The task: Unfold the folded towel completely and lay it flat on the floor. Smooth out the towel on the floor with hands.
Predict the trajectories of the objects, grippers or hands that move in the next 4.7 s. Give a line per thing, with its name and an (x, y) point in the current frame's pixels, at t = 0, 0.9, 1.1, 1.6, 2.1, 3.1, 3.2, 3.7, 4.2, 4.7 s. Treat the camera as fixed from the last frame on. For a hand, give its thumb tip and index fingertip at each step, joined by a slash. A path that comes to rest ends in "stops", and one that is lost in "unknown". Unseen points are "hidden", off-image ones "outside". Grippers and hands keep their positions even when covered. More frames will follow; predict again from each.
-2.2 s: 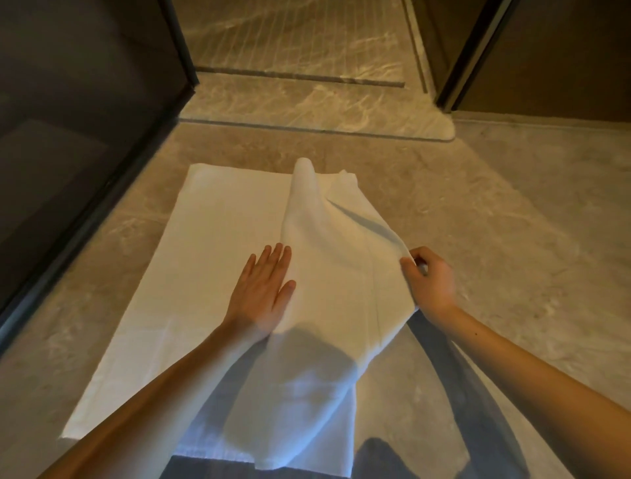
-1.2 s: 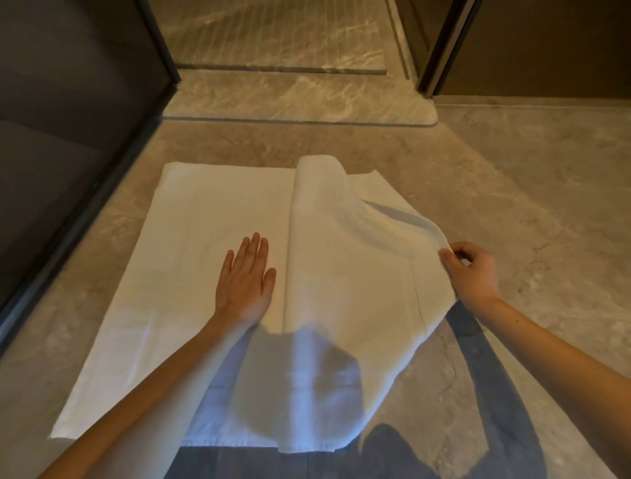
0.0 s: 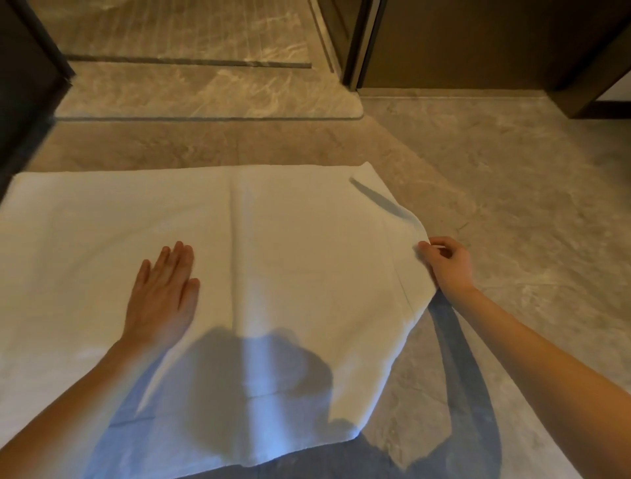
white towel: (222, 296) (226, 293) (228, 291) (257, 286) (263, 286) (258, 303) (270, 306) (261, 296) (255, 254) (257, 262)
left hand: (192, 279)/(186, 251) (237, 285)/(233, 254) (284, 300)/(282, 267) (371, 332)/(377, 304) (372, 339)/(379, 307) (190, 312)/(188, 278) (208, 318)/(205, 284) (165, 247)/(155, 213) (134, 219)/(131, 190) (90, 219)/(78, 192)
right hand: (420, 243)/(420, 248) (432, 263)/(436, 281) (444, 287)/(439, 303) (449, 348)/(454, 333) (479, 370)/(493, 356) (261, 306)/(249, 276) (278, 310)/(266, 281) (204, 216)/(199, 183) (134, 212)/(141, 186) (259, 207)/(267, 185)

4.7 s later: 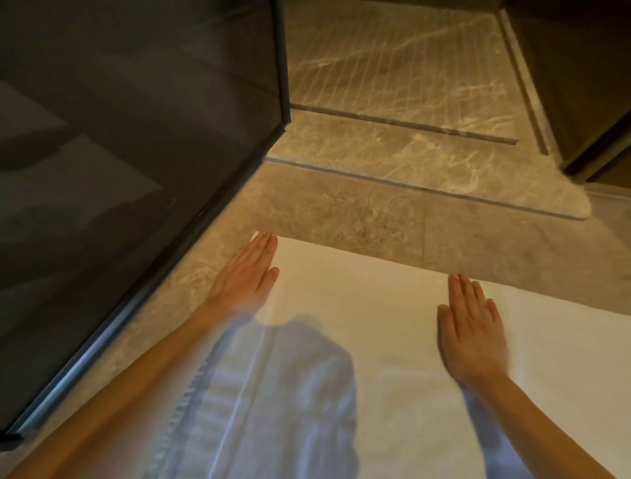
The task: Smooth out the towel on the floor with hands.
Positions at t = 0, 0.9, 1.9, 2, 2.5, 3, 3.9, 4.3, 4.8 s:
white towel: (434, 380) (455, 428) (481, 478) outside outside outside outside outside outside
left hand: (273, 266)/(270, 235) (308, 353)/(312, 318) (263, 340)/(253, 301) (276, 382)/(273, 334) (275, 461)/(274, 404) (198, 462)/(196, 406) outside outside outside
right hand: (447, 308)/(456, 280) (319, 337)/(331, 302) (444, 382)/(467, 346) (402, 387)/(422, 343) (336, 453)/(349, 400) outside/(478, 456) outside outside outside

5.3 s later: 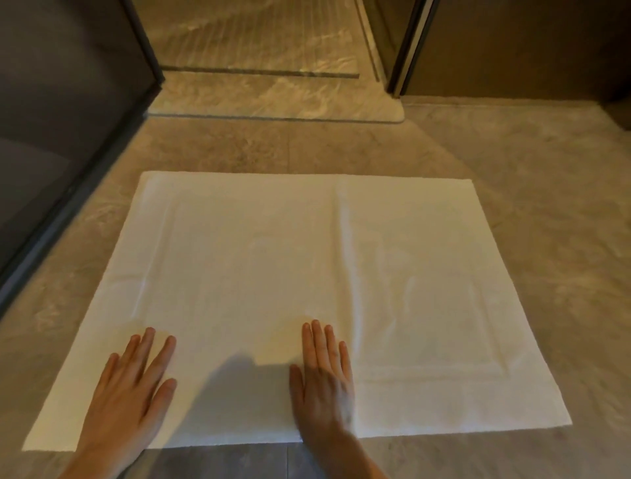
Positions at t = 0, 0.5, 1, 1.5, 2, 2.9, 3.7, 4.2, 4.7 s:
white towel: (306, 291) (307, 292) (302, 273) (298, 268) (297, 271) (298, 266) (316, 258) (312, 269) (306, 277)
left hand: (171, 375)/(168, 337) (316, 234)/(316, 207) (310, 217)/(310, 194) (312, 215)/(310, 194) (313, 215)/(311, 193) (346, 203)/(339, 180) (346, 204)/(339, 182) (345, 204)/(339, 183) (330, 229)/(331, 206)
right hand: (296, 364)/(308, 326) (357, 236)/(365, 210) (317, 203)/(317, 186) (351, 211)/(353, 191) (413, 212)/(418, 193) (415, 204)/(423, 187) (428, 195)/(429, 177) (449, 191)/(464, 178) (361, 232)/(367, 210)

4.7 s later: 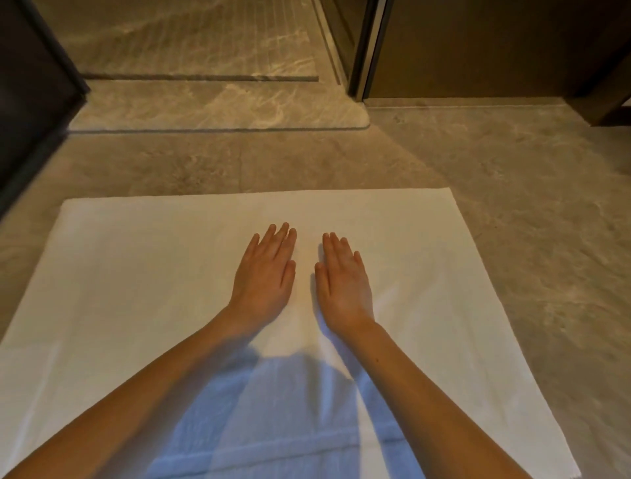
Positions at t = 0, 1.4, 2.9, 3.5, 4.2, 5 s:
white towel: (261, 321) (258, 329) (257, 321) (239, 341) (252, 335) (251, 338)
left hand: (288, 260)/(289, 231) (303, 288)/(297, 253) (352, 296)/(347, 264) (290, 382)/(292, 338) (292, 375)/(293, 333) (346, 453)/(338, 401)
right hand: (323, 262)/(329, 234) (403, 282)/(405, 253) (461, 271)/(466, 247) (300, 379)/(304, 338) (464, 353)/(469, 320) (357, 428)/(358, 382)

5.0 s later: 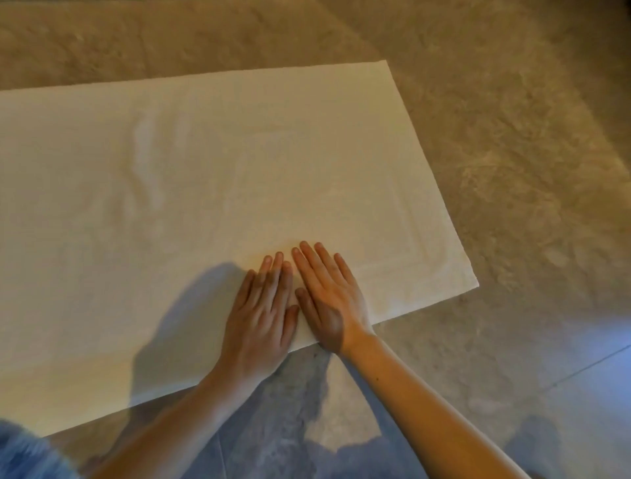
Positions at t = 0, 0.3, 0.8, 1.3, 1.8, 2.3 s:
white towel: (187, 222) (211, 216) (203, 222) (193, 223) (189, 225) (209, 214)
left hand: (293, 304)/(282, 267) (294, 305)/(283, 266) (296, 304)/(284, 265) (295, 303)/(284, 262) (273, 292)/(260, 254) (256, 285)/(241, 248)
right hand: (300, 285)/(299, 250) (361, 259)/(366, 227) (435, 254)/(444, 227) (434, 258)/(447, 232) (345, 254)/(353, 219) (284, 264)/(288, 228)

